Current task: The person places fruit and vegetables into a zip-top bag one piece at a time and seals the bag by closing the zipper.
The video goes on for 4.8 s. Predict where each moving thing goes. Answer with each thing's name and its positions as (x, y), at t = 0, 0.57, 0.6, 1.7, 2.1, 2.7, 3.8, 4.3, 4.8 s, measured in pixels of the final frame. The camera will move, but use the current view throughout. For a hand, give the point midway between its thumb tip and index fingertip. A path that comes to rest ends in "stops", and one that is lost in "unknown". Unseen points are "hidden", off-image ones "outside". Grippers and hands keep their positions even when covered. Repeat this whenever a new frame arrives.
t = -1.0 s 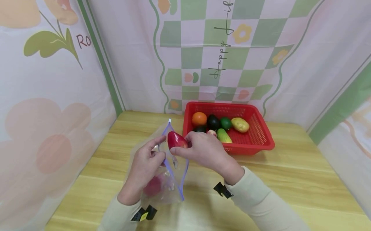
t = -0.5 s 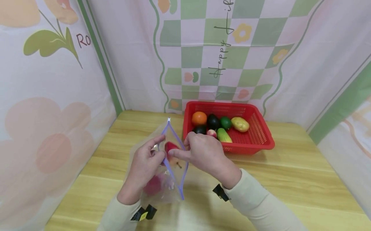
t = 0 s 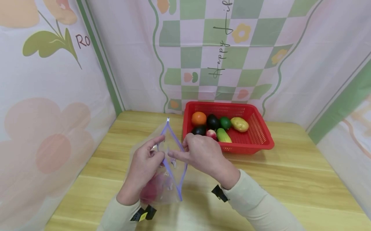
right hand: (187, 150) (211, 120) (212, 119) (210, 123) (206, 128) (204, 133) (200, 135) stops

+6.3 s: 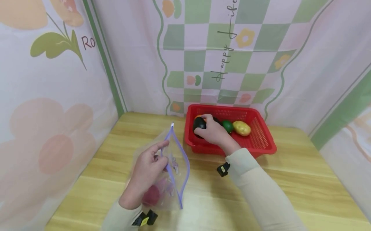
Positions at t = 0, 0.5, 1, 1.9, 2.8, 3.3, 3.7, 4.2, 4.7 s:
dark avocado: (200, 126) (190, 126) (176, 147) (174, 154) hidden hidden hidden hidden hidden
right hand: (207, 123) (197, 124) (182, 145) (184, 152) (191, 144) (213, 131) (219, 132) (218, 136) (217, 141)

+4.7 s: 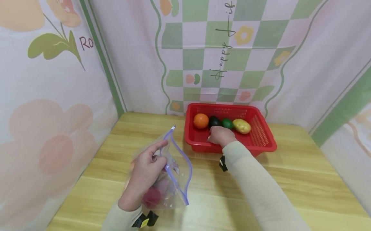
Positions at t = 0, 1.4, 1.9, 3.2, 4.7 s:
red and cream peach: hidden (205, 129) (201, 129) (180, 157) (160, 184)
right hand: (217, 140) (211, 129) (207, 125) (185, 155) (196, 147)

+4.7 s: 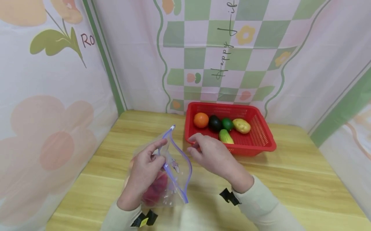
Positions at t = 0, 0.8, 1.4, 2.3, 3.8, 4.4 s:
green-yellow papaya: (225, 137) (225, 137) (224, 136) (223, 135) (221, 128) (215, 126)
right hand: (197, 146) (232, 135) (233, 143) (233, 144) (231, 135) (224, 130)

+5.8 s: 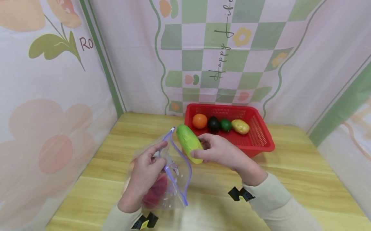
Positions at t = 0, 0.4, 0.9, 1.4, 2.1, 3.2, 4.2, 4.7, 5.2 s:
green-yellow papaya: (190, 144) (182, 160) (178, 159) (174, 159) (172, 170) stops
right hand: (200, 148) (192, 162) (187, 161) (183, 160) (184, 159) (216, 120) (208, 123) (206, 127) (209, 127)

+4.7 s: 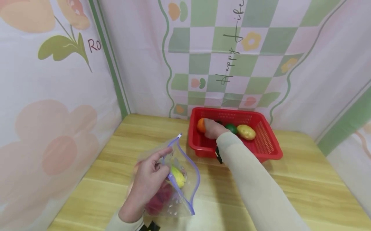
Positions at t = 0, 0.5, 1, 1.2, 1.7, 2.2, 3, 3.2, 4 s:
orange: (202, 126) (202, 126) (202, 128) (202, 130) (204, 136) (204, 133) (202, 125) (199, 125) (181, 156)
right hand: (212, 131) (214, 131) (211, 130) (212, 131) (213, 138) (213, 135) (208, 124) (204, 124) (184, 154)

